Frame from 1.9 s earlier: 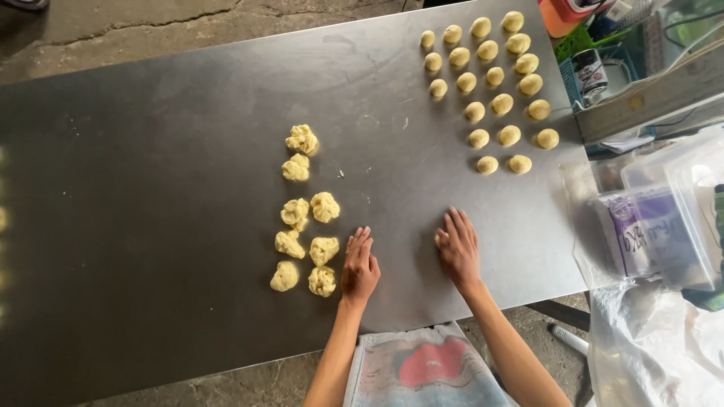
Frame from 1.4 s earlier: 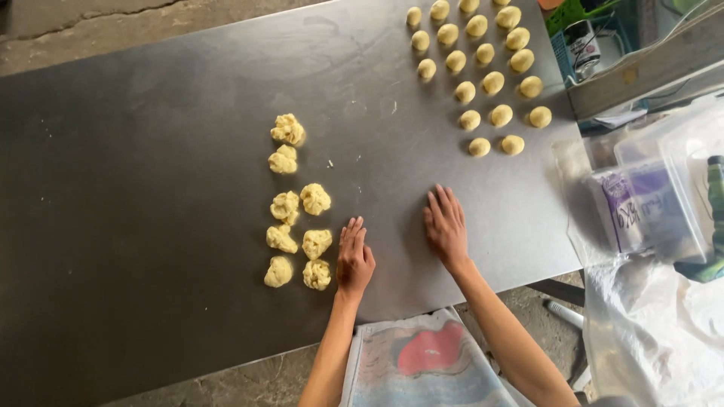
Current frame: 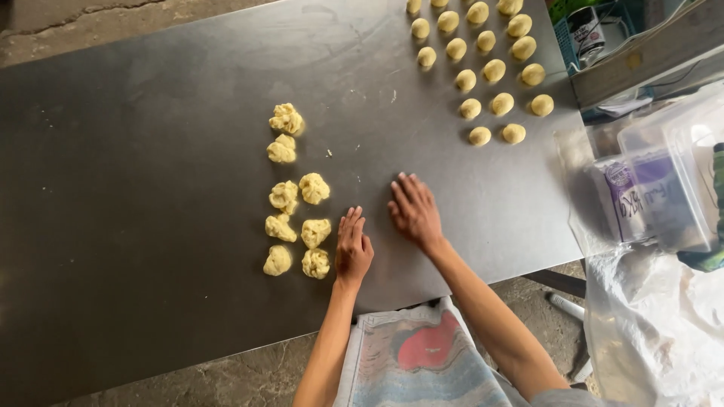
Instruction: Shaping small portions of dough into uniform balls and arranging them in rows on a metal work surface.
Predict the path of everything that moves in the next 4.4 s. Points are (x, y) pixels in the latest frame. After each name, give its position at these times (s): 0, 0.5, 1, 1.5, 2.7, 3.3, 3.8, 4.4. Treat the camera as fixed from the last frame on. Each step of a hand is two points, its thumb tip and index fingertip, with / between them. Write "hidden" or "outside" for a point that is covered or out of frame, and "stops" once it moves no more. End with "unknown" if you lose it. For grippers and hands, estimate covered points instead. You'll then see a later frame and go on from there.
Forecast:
right hand: (390, 202)/(394, 183) (393, 197)/(402, 176) (395, 201)/(404, 179) (394, 202)/(398, 182) (431, 210)/(430, 195) (430, 214)/(432, 197) (421, 188)/(428, 169) (423, 211)/(431, 193)

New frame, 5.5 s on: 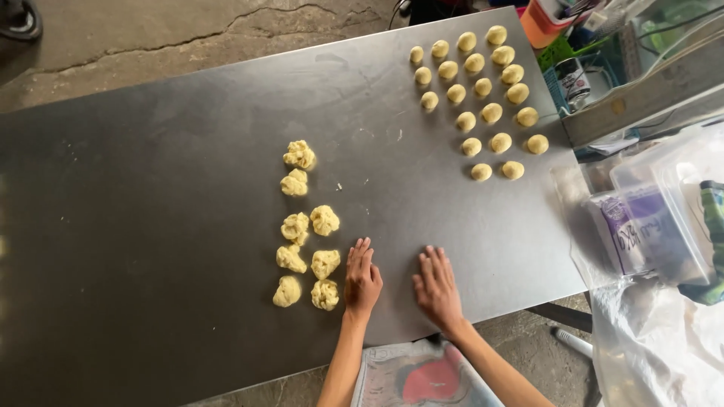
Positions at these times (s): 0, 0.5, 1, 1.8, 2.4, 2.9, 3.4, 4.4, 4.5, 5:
right hand: (416, 275)/(422, 255) (413, 285)/(418, 266) (408, 286)/(412, 267) (411, 235)/(417, 216) (429, 249)/(435, 230) (430, 252)/(438, 233) (431, 247)/(436, 230) (428, 261)/(432, 243) (416, 285)/(419, 267) (408, 285)/(409, 267)

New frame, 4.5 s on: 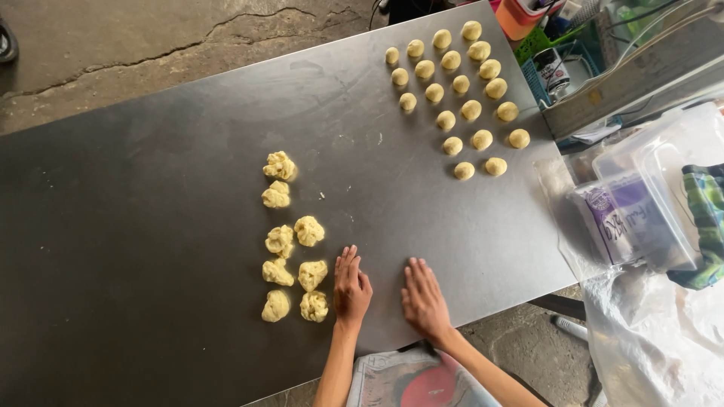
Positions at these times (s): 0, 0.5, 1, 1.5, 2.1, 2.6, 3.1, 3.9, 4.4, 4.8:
right hand: (405, 288)/(407, 269) (397, 288)/(397, 269) (386, 286)/(390, 263) (388, 281)/(388, 261) (398, 246)/(399, 228) (405, 241)/(408, 224) (404, 242)/(407, 224) (394, 275)/(393, 256) (389, 255)/(392, 237) (394, 282)/(399, 263)

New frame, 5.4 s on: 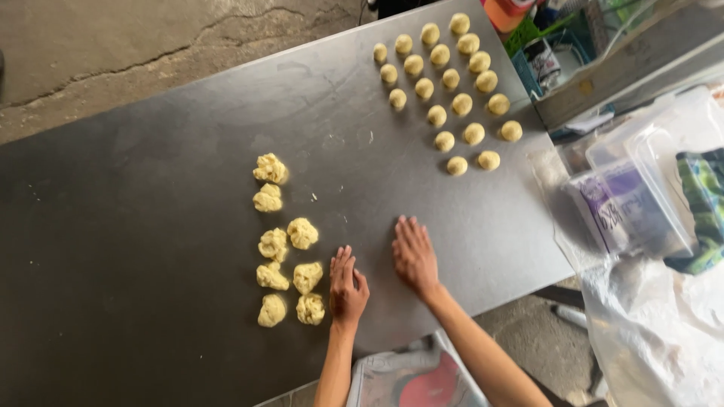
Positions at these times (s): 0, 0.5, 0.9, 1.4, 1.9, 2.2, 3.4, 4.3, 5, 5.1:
right hand: (394, 241)/(398, 224) (399, 238)/(402, 222) (378, 259)/(379, 242) (385, 250)/(385, 233) (388, 247)/(387, 231) (399, 285)/(400, 267) (398, 241)/(402, 224) (387, 255)/(386, 237) (418, 257)/(423, 239) (415, 286)/(421, 268)

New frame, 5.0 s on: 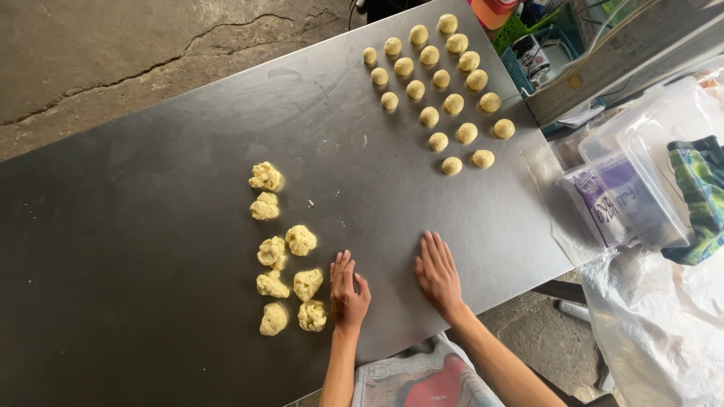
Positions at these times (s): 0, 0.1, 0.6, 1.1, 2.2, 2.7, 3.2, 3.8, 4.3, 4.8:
right hand: (417, 259)/(422, 241) (416, 288)/(420, 270) (413, 286)/(418, 269) (408, 289)/(412, 269) (397, 292)/(400, 276) (414, 285)/(414, 265) (414, 281)/(415, 265) (403, 287)/(407, 269) (416, 279)/(419, 261) (414, 276)/(416, 261)

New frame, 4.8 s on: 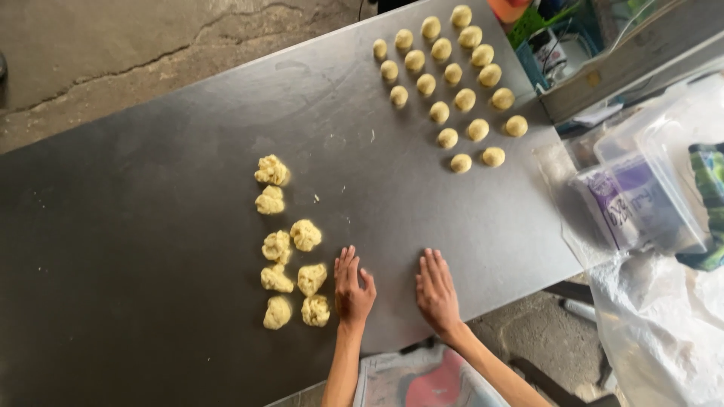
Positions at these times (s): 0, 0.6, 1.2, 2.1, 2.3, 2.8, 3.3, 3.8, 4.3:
right hand: (419, 275)/(422, 259) (406, 271)/(412, 254) (444, 209)/(437, 210) (420, 262)/(421, 246) (392, 250)/(394, 229) (394, 256)/(396, 237) (388, 271)/(389, 246) (389, 265)/(387, 246) (388, 264)/(390, 245)

